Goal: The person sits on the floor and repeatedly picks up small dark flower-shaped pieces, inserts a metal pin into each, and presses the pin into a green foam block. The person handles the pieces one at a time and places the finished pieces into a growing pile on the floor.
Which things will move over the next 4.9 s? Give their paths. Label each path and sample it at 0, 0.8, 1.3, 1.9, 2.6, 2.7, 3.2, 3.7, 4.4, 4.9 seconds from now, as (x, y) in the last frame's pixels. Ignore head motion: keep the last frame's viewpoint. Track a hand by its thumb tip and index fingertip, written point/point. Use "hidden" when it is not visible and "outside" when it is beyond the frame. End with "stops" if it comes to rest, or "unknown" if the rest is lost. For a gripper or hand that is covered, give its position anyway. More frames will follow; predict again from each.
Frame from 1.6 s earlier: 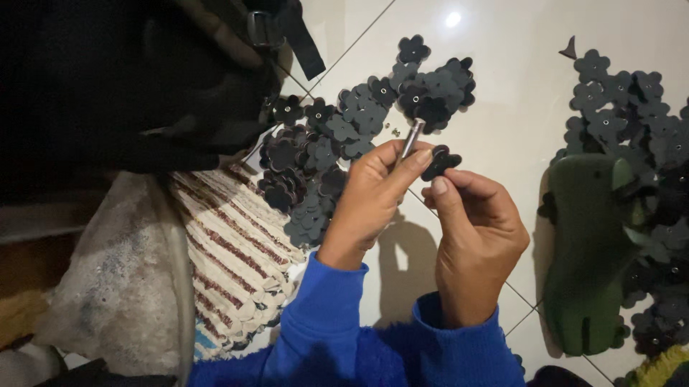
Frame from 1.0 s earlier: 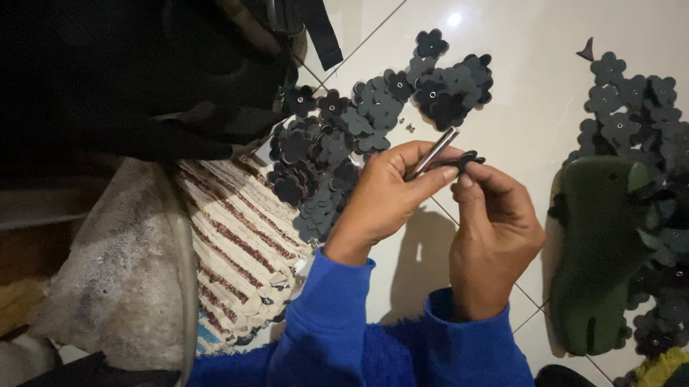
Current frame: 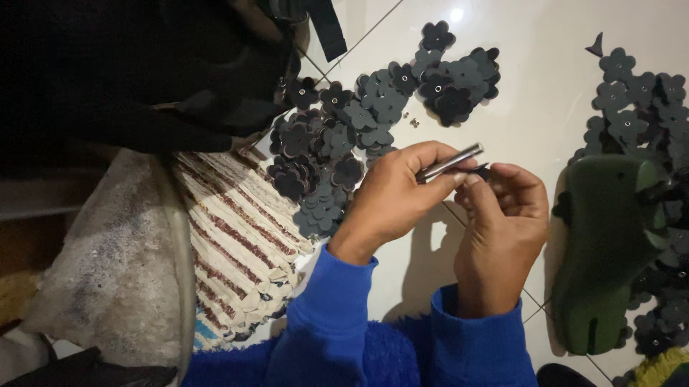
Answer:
metal punch rod: (450, 162) (453, 158) (454, 154) (420, 120) (455, 127) (447, 127) (441, 129) (447, 132) (459, 137) (480, 164)
dark flower-shaped piece: (477, 171) (458, 174) (444, 170) (461, 175) (463, 174) (464, 170) (460, 170) (460, 172) hidden hidden
left hand: (459, 177)/(466, 163) (451, 177)/(454, 160) (451, 176)/(450, 156) (443, 140)/(433, 107) (468, 150)/(468, 131) (465, 151)/(464, 130) (461, 147)/(457, 130) (462, 150)/(462, 133) (467, 154)/(467, 136) (476, 168)/(479, 152)
right hand: (474, 175)/(497, 163) (465, 179)/(479, 159) (455, 179)/(469, 161) (475, 189)/(476, 172) (462, 175)/(474, 160) (464, 178)/(476, 164) (461, 179)/(470, 166) (460, 179)/(471, 165) (461, 181)/(472, 166) (544, 229)/(590, 212)

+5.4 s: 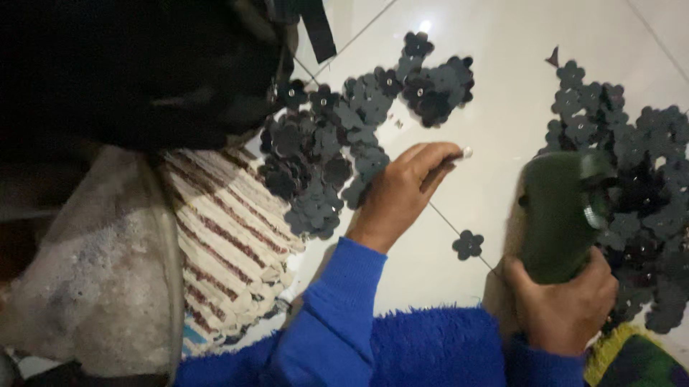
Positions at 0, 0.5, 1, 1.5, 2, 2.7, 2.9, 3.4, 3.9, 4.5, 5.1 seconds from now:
metal punch rod: (456, 157) (463, 159) (452, 159) (465, 157) (403, 122) (341, 97) (361, 114) (338, 100) (355, 109) (400, 144) (382, 145)
green shoe last block: (562, 228) (611, 346) (533, 224) (593, 218) (552, 214) (460, 216) (502, 210) (534, 221) stops
left hand: (454, 166)/(457, 148) (455, 168)/(463, 150) (455, 165)/(463, 146) (452, 168)/(459, 150) (426, 135)/(426, 122) (343, 115)/(347, 105) (358, 127)/(357, 121) (349, 104)/(350, 105) (363, 117)/(353, 118) (390, 176)/(385, 155) (366, 166)/(367, 158)
right hand: (513, 262)/(591, 249) (508, 295)/(578, 258) (496, 295)/(550, 250) (482, 276)/(566, 228) (490, 256)/(546, 221) (452, 272)/(505, 217) (477, 255)/(550, 214) (449, 177)/(450, 155) (406, 116)/(407, 104) (418, 217)/(412, 203) (421, 229)/(419, 223)

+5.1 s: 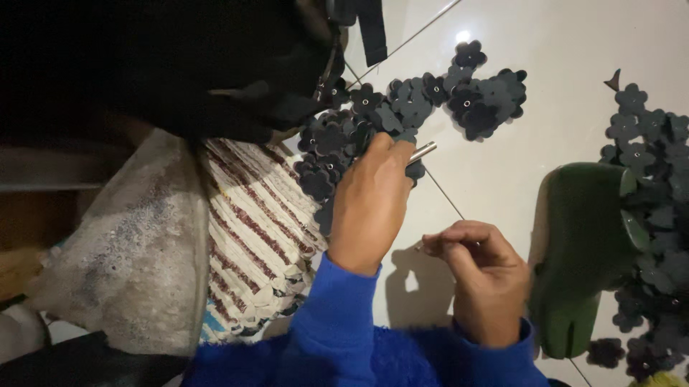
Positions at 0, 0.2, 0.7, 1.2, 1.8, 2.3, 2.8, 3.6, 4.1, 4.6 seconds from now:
metal punch rod: (421, 153) (420, 149) (447, 181) (456, 194) (446, 197) (453, 197) (457, 191) (458, 188) (458, 185) (462, 190)
dark flower-shaped piece: hidden (426, 157) (466, 197) (477, 203) (468, 210) (471, 214) (469, 215) (470, 215) (468, 210) (472, 214)
left hand: (402, 173)/(403, 164) (417, 161)/(415, 148) (457, 194)/(458, 184) (468, 206)/(464, 204) (461, 209)/(447, 214) (462, 205)/(456, 210) (467, 205)/(461, 205) (468, 200)/(464, 200) (468, 199)/(461, 197) (475, 203)/(469, 201)
right hand: (451, 243)/(449, 237) (456, 240)/(451, 227) (472, 226)/(487, 212) (474, 225)/(506, 207) (461, 225)/(499, 205) (459, 223)/(483, 205) (462, 223)/(466, 215) (464, 227)/(491, 217) (461, 226)/(466, 218) (466, 224)/(480, 211)

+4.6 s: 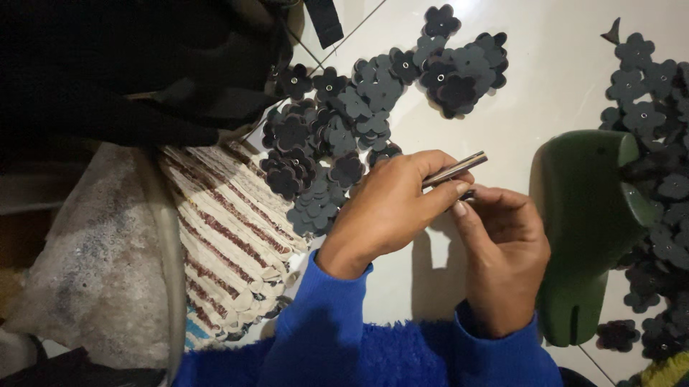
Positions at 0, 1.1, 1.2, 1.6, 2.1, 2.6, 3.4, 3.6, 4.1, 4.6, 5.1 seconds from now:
metal punch rod: (453, 170) (458, 166) (460, 167) (467, 173) (469, 173) (401, 140) (422, 141) (424, 141) (441, 148) (475, 153) (372, 107)
dark flower-shaped piece: (465, 195) (456, 192) (457, 194) (453, 197) (461, 202) (492, 197) (485, 196) stops
dark flower-shaped piece: hidden hidden hidden hidden hidden hidden hidden hidden (439, 165) (467, 171) (456, 168)
left hand: (466, 182)/(462, 181) (449, 196)/(453, 178) (453, 197)/(457, 177) (459, 202)/(464, 180) (464, 190)/(466, 172) (403, 165)/(390, 157) (407, 172)/(408, 147) (409, 169)/(408, 143) (440, 170)/(439, 158) (463, 173)/(460, 154) (388, 114)/(373, 108)
right hand: (461, 205)/(476, 190) (456, 207)/(473, 184) (457, 207)/(473, 184) (463, 207)/(482, 177) (476, 208)/(494, 182) (499, 204)/(505, 192) (437, 247)/(438, 235) (450, 234)/(451, 225) (466, 217)/(469, 208) (432, 263)/(434, 255) (435, 218)/(432, 204)

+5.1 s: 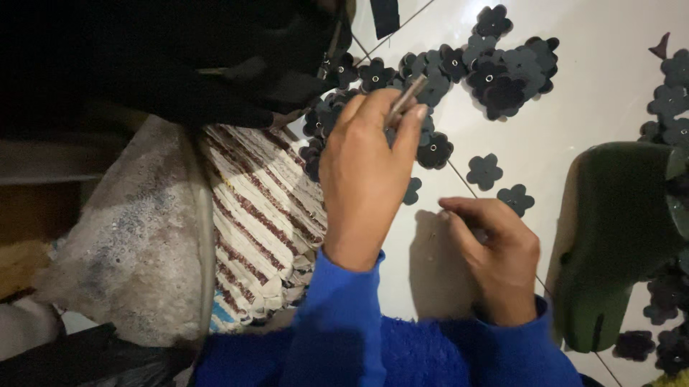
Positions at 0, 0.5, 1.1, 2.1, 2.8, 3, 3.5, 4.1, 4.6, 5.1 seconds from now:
metal punch rod: (405, 101) (436, 119) (458, 129) (448, 128) (474, 150) (472, 149) stops
dark flower-shaped piece: (409, 190) (433, 184) (463, 176) (463, 159) (485, 165) (483, 163) (477, 168) (485, 168) (486, 168) (491, 168)
left hand: (421, 109)/(405, 103) (446, 124)/(430, 126) (475, 134)/(470, 129) (462, 147)/(460, 138) (475, 173)/(488, 156) (475, 173)/(484, 157) (472, 166)/(479, 152) (478, 173)/(476, 163) (477, 176)/(477, 162) (487, 183)/(485, 162)
right hand: (452, 217)/(450, 203) (424, 198)/(430, 187) (467, 187)/(470, 174) (489, 190)/(485, 173) (484, 188)/(493, 174) (481, 188)/(494, 178) (476, 188)/(487, 181) (485, 187)/(492, 178) (484, 190)/(488, 182) (500, 188)/(497, 179)

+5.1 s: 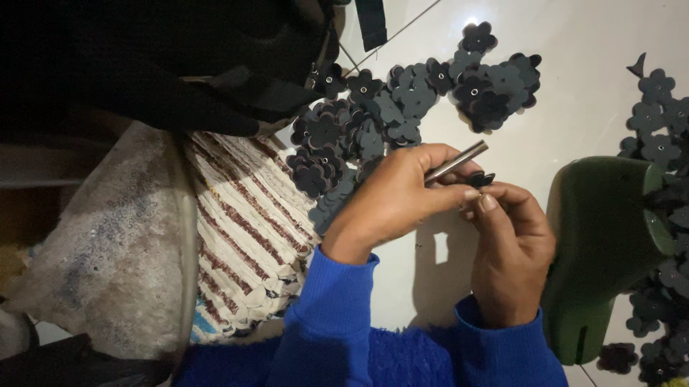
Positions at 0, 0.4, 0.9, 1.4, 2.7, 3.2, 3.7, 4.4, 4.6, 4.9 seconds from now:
metal punch rod: (455, 162) (451, 159) (449, 156) (456, 163) (461, 170) (468, 173) (473, 167) (438, 128) (394, 104) (395, 103)
dark flower-shaped piece: (478, 180) (475, 172) (470, 172) (473, 179) (474, 186) (480, 188) (476, 187) (461, 194) (453, 196) (439, 205)
left hand: (473, 194)/(473, 174) (469, 185)/(462, 171) (464, 175)/(456, 166) (469, 174)/(465, 178) (471, 181)/(466, 182) (476, 194)/(474, 179) (472, 183)/(469, 171) (456, 137)/(449, 135) (425, 102)/(423, 99) (424, 108)/(419, 94)
right hand: (487, 200)/(483, 190) (474, 197)/(479, 184) (473, 199)/(481, 178) (471, 197)/(484, 184) (476, 198)/(485, 193) (484, 199)/(490, 191) (476, 201)/(484, 190) (468, 205)/(480, 200) (457, 210)/(465, 209) (434, 218)/(446, 212)

